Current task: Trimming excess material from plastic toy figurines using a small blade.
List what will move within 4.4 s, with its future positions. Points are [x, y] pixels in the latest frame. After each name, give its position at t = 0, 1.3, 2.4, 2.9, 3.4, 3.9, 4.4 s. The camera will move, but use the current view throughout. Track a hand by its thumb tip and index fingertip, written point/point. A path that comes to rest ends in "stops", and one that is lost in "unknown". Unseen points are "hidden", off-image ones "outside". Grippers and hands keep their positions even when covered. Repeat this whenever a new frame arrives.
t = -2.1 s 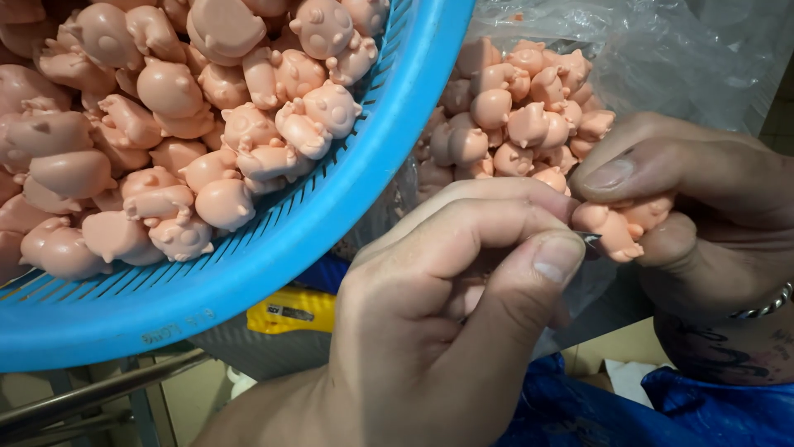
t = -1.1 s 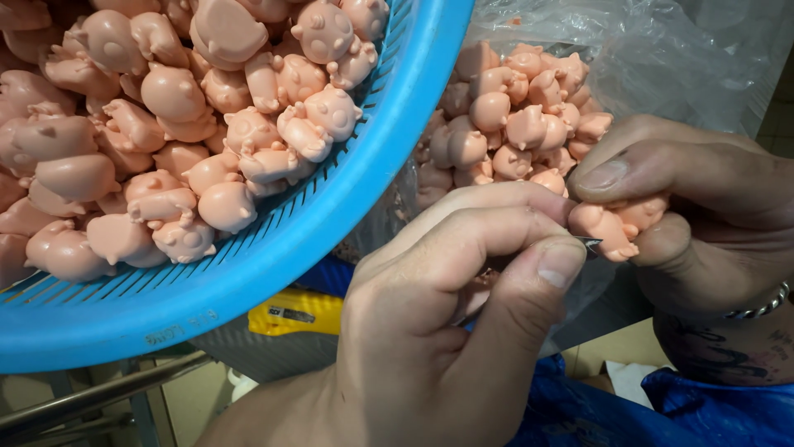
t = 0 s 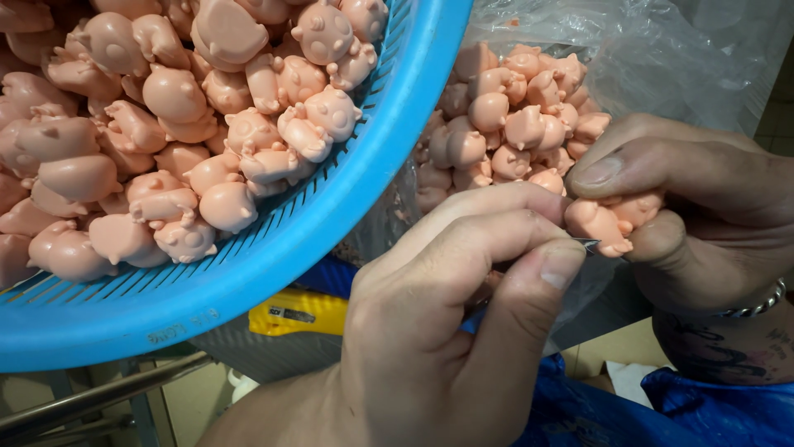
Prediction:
small metal craft knife: [586, 242] [589, 248] [592, 247] [591, 247] [581, 245] [581, 257] [601, 268]
peach plastic toy figurine: [612, 221] [615, 224] [629, 230] [632, 240] [624, 240] [616, 244] [621, 234]
left hand: [565, 260]/[566, 239] [567, 265]/[569, 249] [565, 267]/[568, 244] [570, 268]/[572, 246] [570, 270]/[578, 248] [561, 273]/[569, 256] [572, 288]/[579, 275]
right hand: [606, 232]/[591, 185] [620, 240]/[597, 185] [666, 248]/[619, 185] [671, 249]/[605, 194] [666, 251]/[601, 199] [659, 252]/[596, 211] [660, 247]/[602, 195]

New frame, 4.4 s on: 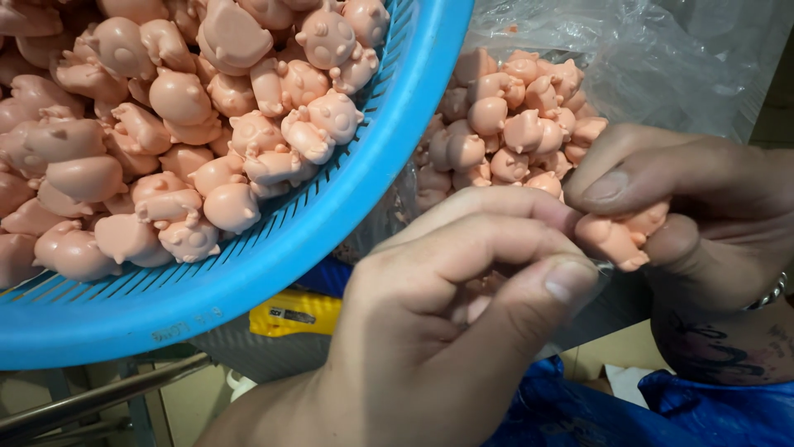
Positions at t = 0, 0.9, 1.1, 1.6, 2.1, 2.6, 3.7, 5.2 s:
small metal craft knife: [602, 266] [608, 257] [613, 261] [612, 254] [608, 244] [587, 242] [598, 248] [611, 276]
peach plastic toy figurine: [622, 232] [642, 223] [645, 220] [655, 215] [649, 218] [621, 222] [642, 223] [662, 221]
left hand: [573, 285]/[580, 272] [569, 282]/[583, 258] [569, 286]/[589, 261] [569, 278]/[579, 256] [571, 273]/[583, 252] [558, 267]/[565, 256] [571, 266]/[570, 251] [658, 266]/[663, 271]
right hand: [660, 245]/[603, 194] [687, 220]/[608, 180] [681, 200]/[610, 176] [678, 230]/[688, 176] [666, 242]/[666, 170] [637, 245]/[650, 192] [663, 239]/[659, 165] [687, 233]/[668, 163]

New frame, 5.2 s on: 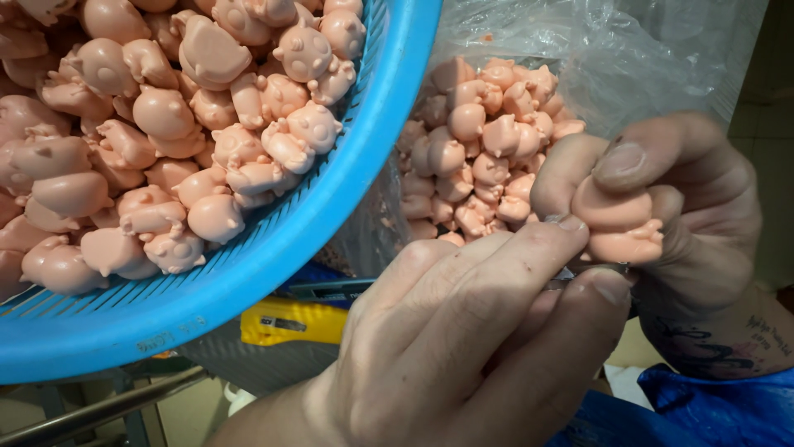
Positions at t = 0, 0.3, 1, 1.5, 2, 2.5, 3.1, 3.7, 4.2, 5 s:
small metal craft knife: [562, 277] [562, 280] [548, 280] [538, 277] [540, 274] [543, 272] [530, 274] [523, 279] stops
peach plastic toy figurine: [617, 222] [618, 226] [611, 235] [602, 238] [600, 241] [595, 238] [603, 231] [598, 235] stops
left hand: [603, 266]/[607, 270] [600, 269]/[608, 274] [592, 272]/[606, 275] [593, 275]/[600, 263] [605, 266]/[597, 261] [586, 262]/[581, 268] [590, 305]/[590, 275] [587, 283]/[596, 276] [582, 298]/[590, 280] [592, 292]/[604, 270]
right hand: [638, 233]/[619, 168] [643, 241]/[620, 180] [638, 250]/[618, 207] [649, 228]/[601, 207] [639, 238]/[587, 210] [640, 235]/[572, 204] [647, 229]/[603, 186] [643, 228]/[586, 191] [633, 233]/[575, 203] [632, 226]/[575, 198]

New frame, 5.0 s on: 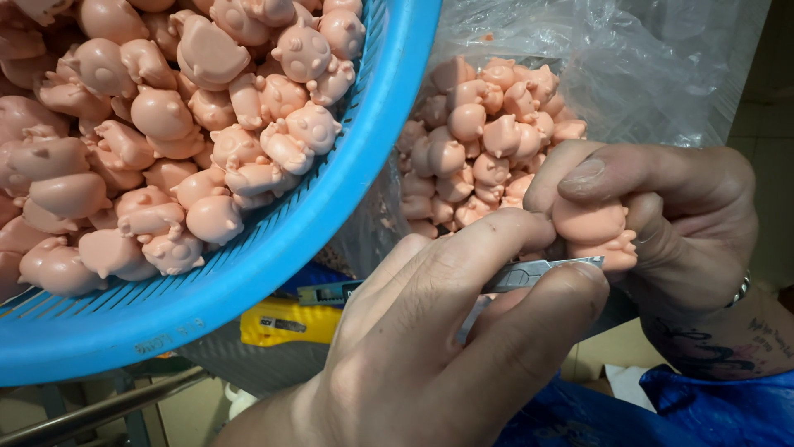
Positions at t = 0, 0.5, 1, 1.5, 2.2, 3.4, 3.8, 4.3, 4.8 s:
small metal craft knife: [521, 274] [519, 275] [516, 276] [510, 268] [522, 264] [500, 267] [482, 268] [506, 293] [493, 291]
peach plastic toy figurine: [594, 230] [597, 233] [592, 236] [587, 235] [582, 230] [564, 243] [572, 237] [583, 223] [586, 221]
left hand: [593, 289]/[605, 266] [591, 302]/[598, 279] [585, 300]/[593, 280] [581, 287]/[594, 263] [566, 257]/[582, 266] [525, 272]/[501, 213] [491, 261]/[473, 189] [528, 264]/[486, 174] [548, 256]/[484, 150]
right hand: [634, 223]/[576, 195] [635, 227]/[578, 195] [630, 230]/[570, 202] [630, 232]/[562, 202] [616, 226]/[562, 184] [593, 238]/[551, 197] [606, 225]/[559, 183] [627, 223]/[590, 174] [622, 208]/[593, 169]

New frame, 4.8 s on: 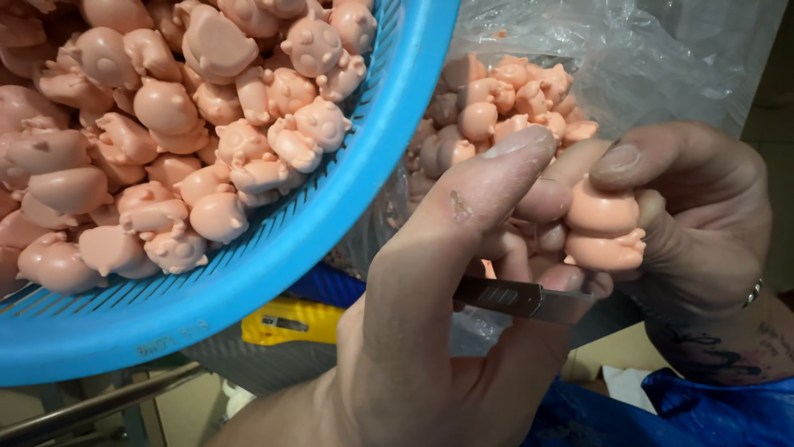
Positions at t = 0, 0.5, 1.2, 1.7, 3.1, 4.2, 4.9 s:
small metal craft knife: [515, 298] [454, 310] [541, 222] [526, 173] [526, 182] [510, 177] [521, 178]
peach plastic toy figurine: hidden [713, 170] [650, 143] [583, 173] [574, 173] [559, 182] [564, 180]
left hand: [570, 263]/[511, 154] [515, 288]/[468, 199] [566, 242]/[553, 157] [496, 218]/[503, 180] [504, 211]/[513, 181] [503, 200]/[491, 172] [507, 203]/[497, 169]
right hand: [642, 214]/[612, 174] [753, 109]/[717, 5] [755, 77]/[609, 105] [595, 222]/[595, 124] [577, 213]/[600, 132] [561, 209]/[568, 151] [565, 199]/[562, 149]

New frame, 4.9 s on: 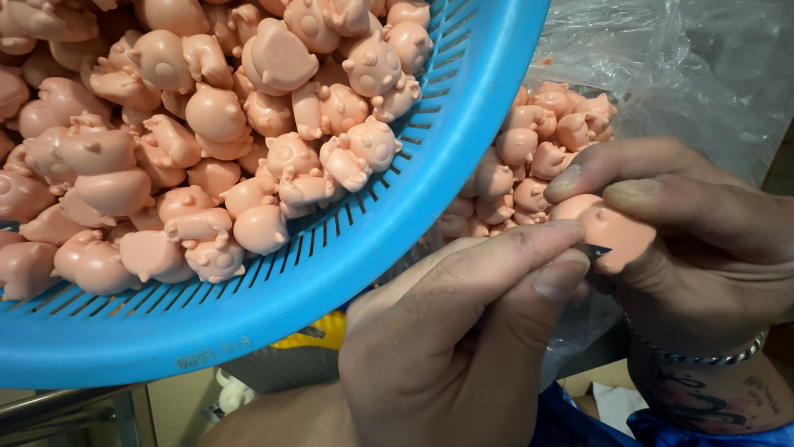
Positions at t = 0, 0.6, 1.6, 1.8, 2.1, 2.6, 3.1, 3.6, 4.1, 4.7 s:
small metal craft knife: [593, 251] [593, 252] [600, 248] [606, 255] [601, 250] [621, 267] [616, 265] [613, 258] [591, 254] [606, 256]
peach plastic toy figurine: [604, 231] [603, 228] [607, 225] [606, 224] [605, 224] [610, 223] [613, 227] [652, 232] [634, 243] [632, 229]
left hand: [574, 273]/[567, 238] [581, 277]/[572, 243] [573, 263]/[578, 228] [582, 271]/[576, 236] [582, 272]/[577, 233] [587, 285]/[578, 228] [588, 285]/[580, 246] [591, 283]/[588, 236] [569, 277]/[570, 245] [573, 278]/[580, 258]
right hand: [602, 249]/[607, 200] [597, 243]/[617, 196] [612, 247]/[619, 189] [605, 245]/[624, 191] [605, 247]/[625, 189] [614, 249]/[628, 190] [611, 229]/[644, 194] [724, 226]/[637, 187] [600, 237]/[623, 177] [636, 244]/[627, 180]

